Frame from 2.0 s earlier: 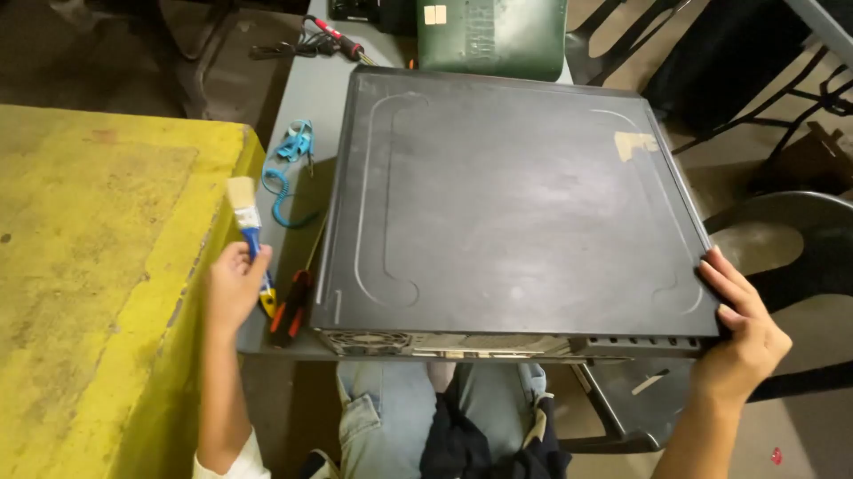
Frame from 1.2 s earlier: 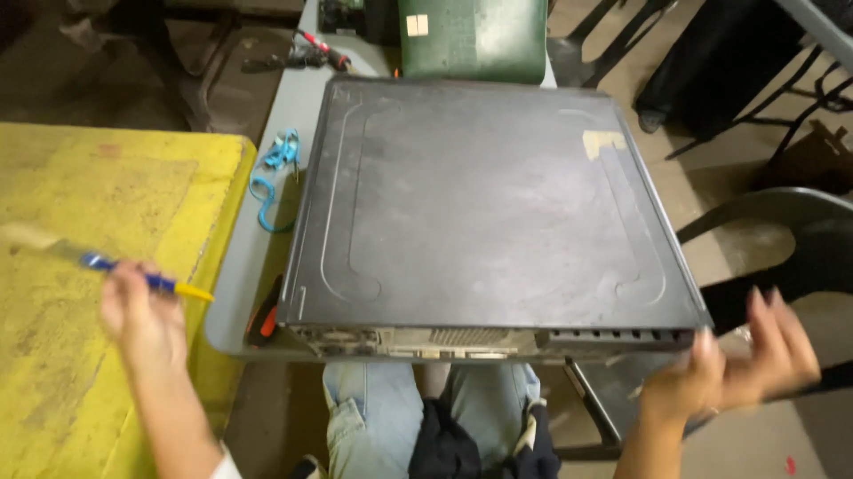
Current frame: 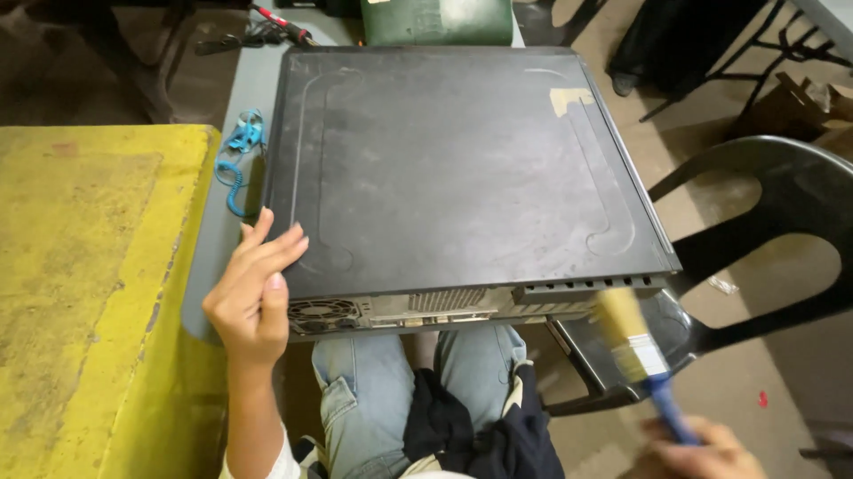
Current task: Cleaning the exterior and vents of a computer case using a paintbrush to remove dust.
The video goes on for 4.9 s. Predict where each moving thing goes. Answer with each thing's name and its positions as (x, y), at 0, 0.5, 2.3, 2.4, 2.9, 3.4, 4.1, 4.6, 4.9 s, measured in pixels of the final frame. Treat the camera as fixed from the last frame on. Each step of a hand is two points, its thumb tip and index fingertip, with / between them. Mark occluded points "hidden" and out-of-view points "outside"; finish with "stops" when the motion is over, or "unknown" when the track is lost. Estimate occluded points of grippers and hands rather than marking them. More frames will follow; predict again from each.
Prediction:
paintbrush with blue and yellow handle: (656, 383) (647, 376) (542, 394) (517, 400) (565, 361) (595, 367) (626, 369) (495, 377) (642, 375)
black computer case: (453, 180) (443, 186) (434, 190) (433, 184) (437, 185) (428, 189) (439, 188) stops
left hand: (273, 270)/(302, 246) (266, 283)/(286, 269) (255, 291)/(274, 282) (256, 296)/(274, 283) (258, 291)/(276, 285) stops
right hand: (652, 464)/(641, 434) (706, 423)/(644, 427) (554, 451)/(557, 434) (533, 447)/(532, 433) (621, 465)/(574, 418) (649, 454)/(610, 430) (657, 455)/(620, 426) (540, 466)/(501, 427) (671, 441)/(639, 398)

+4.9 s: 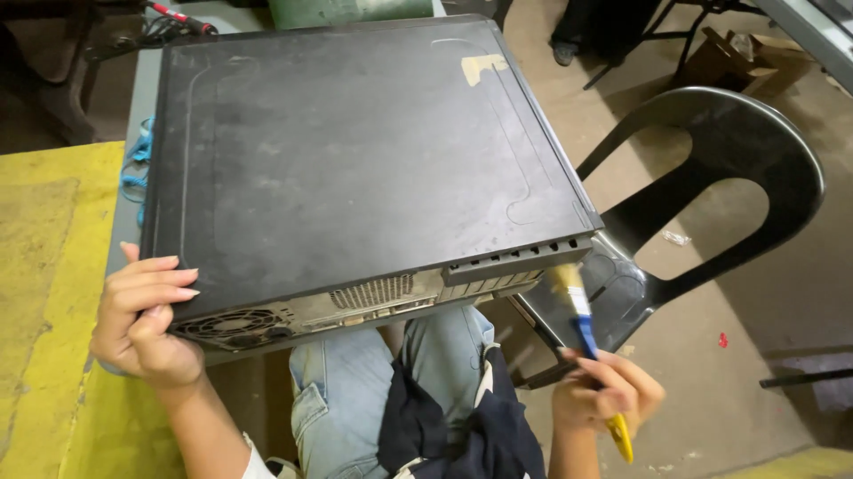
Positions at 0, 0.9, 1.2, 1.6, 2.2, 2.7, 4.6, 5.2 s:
paintbrush with blue and yellow handle: (586, 339) (554, 354) (520, 348) (465, 364) (415, 367) (360, 382) (419, 371) (325, 389)
black computer case: (357, 173) (356, 174) (357, 174) (354, 173) (354, 171) (353, 166) (339, 173) (331, 171)
left hand: (165, 312)/(186, 300) (164, 310)/(190, 302) (162, 307)/(191, 300) (158, 305)/(193, 302) (159, 306)/(193, 303) (156, 306)/(190, 303) (148, 306)/(187, 304) (146, 310)/(187, 305)
right hand: (617, 401)/(587, 363) (589, 398)/(573, 375) (538, 414)/(515, 376) (475, 466)/(449, 409) (404, 435)/(430, 418) (364, 456)/(363, 443) (429, 408)/(403, 396) outside/(328, 447)

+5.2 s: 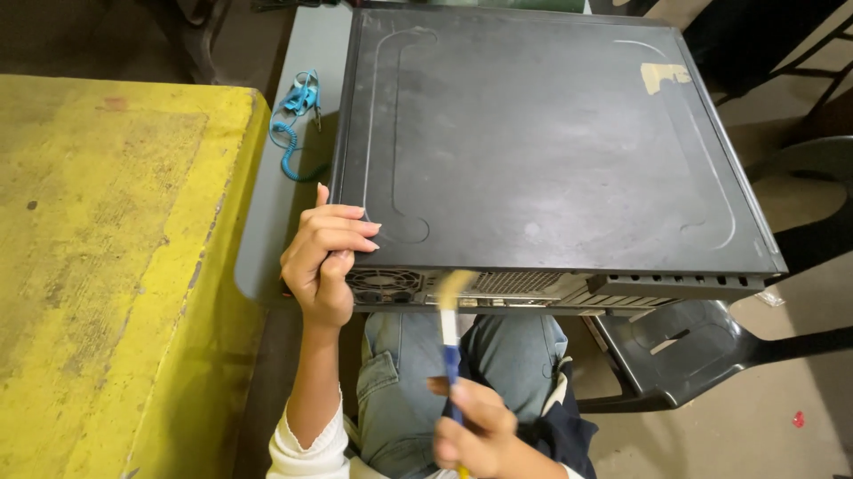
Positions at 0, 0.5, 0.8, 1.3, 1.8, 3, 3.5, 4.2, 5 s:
paintbrush with blue and yellow handle: (452, 362) (487, 365) (410, 364) (383, 373) (374, 381) (419, 372) (447, 374) (408, 371) (419, 387)
black computer case: (537, 154) (544, 156) (541, 158) (525, 164) (511, 163) (516, 157) (519, 155) (524, 160) (530, 162)
left hand: (339, 250)/(368, 253) (343, 249)/(372, 254) (344, 249)/(376, 253) (287, 254)/(372, 257) (287, 250)/(372, 258) (291, 247)/(369, 255) (294, 245)/(370, 254) stops
right hand: (447, 451)/(446, 417) (483, 421)/(488, 387) (415, 431)/(418, 399) (355, 457)/(387, 433) (352, 462)/(385, 437) (405, 430)/(436, 442) (429, 450)/(448, 436) (390, 429)/(418, 424) (419, 440)/(433, 429)

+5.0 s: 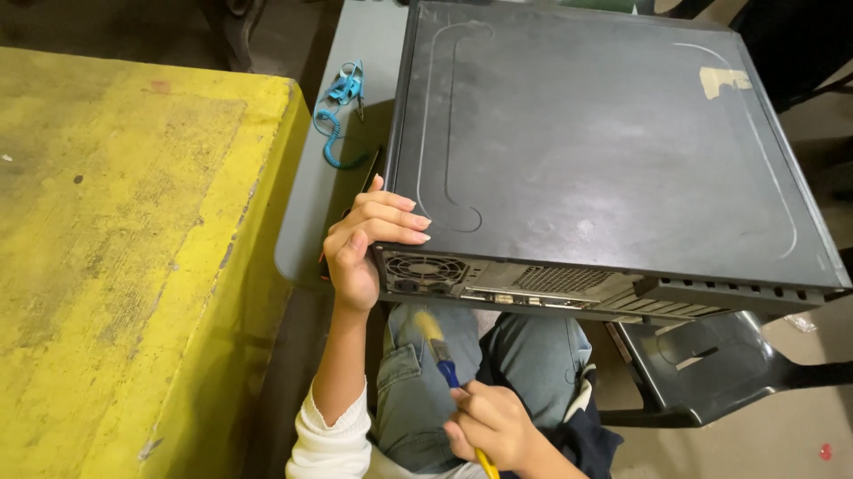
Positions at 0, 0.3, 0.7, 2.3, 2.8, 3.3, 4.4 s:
paintbrush with blue and yellow handle: (450, 377) (452, 368) (426, 361) (495, 377) (626, 400) (672, 383) (679, 386)
black computer case: (592, 153) (591, 149) (594, 147) (594, 154) (579, 155) (570, 162) (551, 155)
left hand: (354, 227)/(419, 240) (354, 227)/(417, 242) (354, 226)/(416, 241) (355, 233)/(408, 242) (341, 238)/(394, 243) (336, 241)/(389, 245) (326, 238)/(376, 240)
right hand: (449, 429)/(462, 419) (449, 421)/(460, 415) (430, 417)/(445, 408) (512, 445)/(508, 441) (622, 446)/(605, 460) (681, 428)/(660, 437) (697, 441)/(666, 439)

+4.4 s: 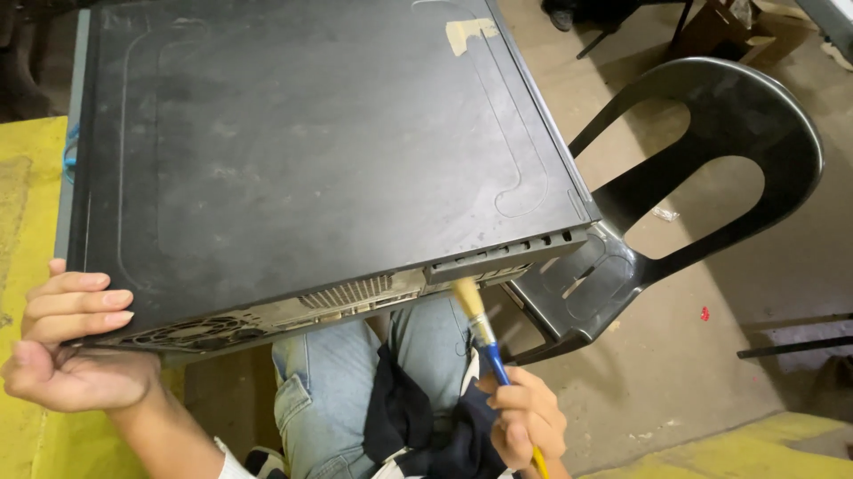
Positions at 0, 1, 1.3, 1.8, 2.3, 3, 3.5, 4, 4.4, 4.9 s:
paintbrush with blue and yellow handle: (496, 361) (470, 357) (484, 345) (491, 349) (516, 350) (514, 343) (546, 348) (564, 339) (507, 356) (521, 362)
black computer case: (320, 160) (319, 160) (321, 156) (321, 169) (313, 165) (304, 165) (306, 160) (303, 158) (302, 161) (308, 164)
left hand: (12, 356)/(117, 323) (22, 353)/(129, 320) (22, 356)/(125, 321) (30, 372)/(126, 345) (25, 365)/(125, 335) (31, 356)/(117, 325) (35, 355)/(115, 325) stops
right hand: (510, 415)/(496, 416) (482, 392)/(480, 404) (495, 407)/(494, 416) (520, 387)/(515, 407) (533, 393)/(520, 399) (530, 371)/(521, 388) (560, 379)/(548, 397) (565, 384)/(554, 392) (524, 382)/(518, 402) (539, 399)/(521, 408)

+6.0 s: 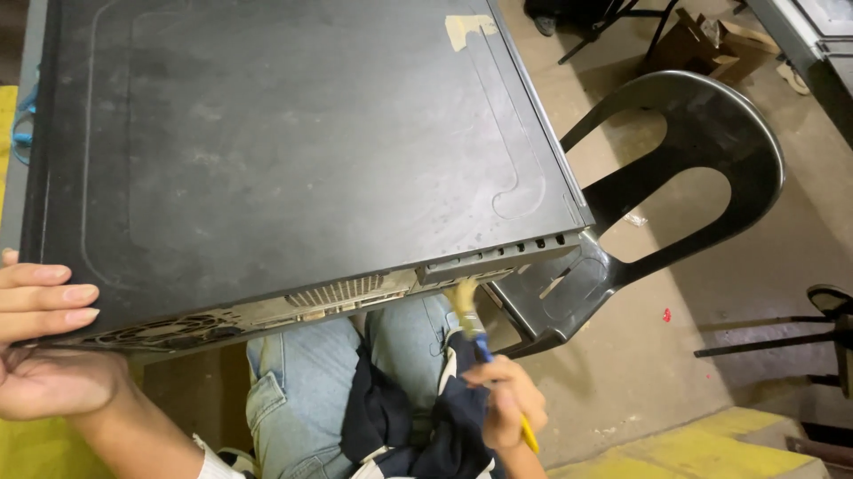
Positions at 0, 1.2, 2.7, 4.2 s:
paintbrush with blue and yellow handle: (486, 355) (504, 356) (534, 315) (73, 418)
black computer case: (293, 153) (297, 153) (306, 147) (304, 183)
left hand: outside/(77, 320) outside/(78, 329) outside/(84, 326) (40, 286)/(74, 241)
right hand: (508, 392)/(492, 409) (515, 405)/(489, 407) (554, 306)/(571, 256) outside/(80, 389)

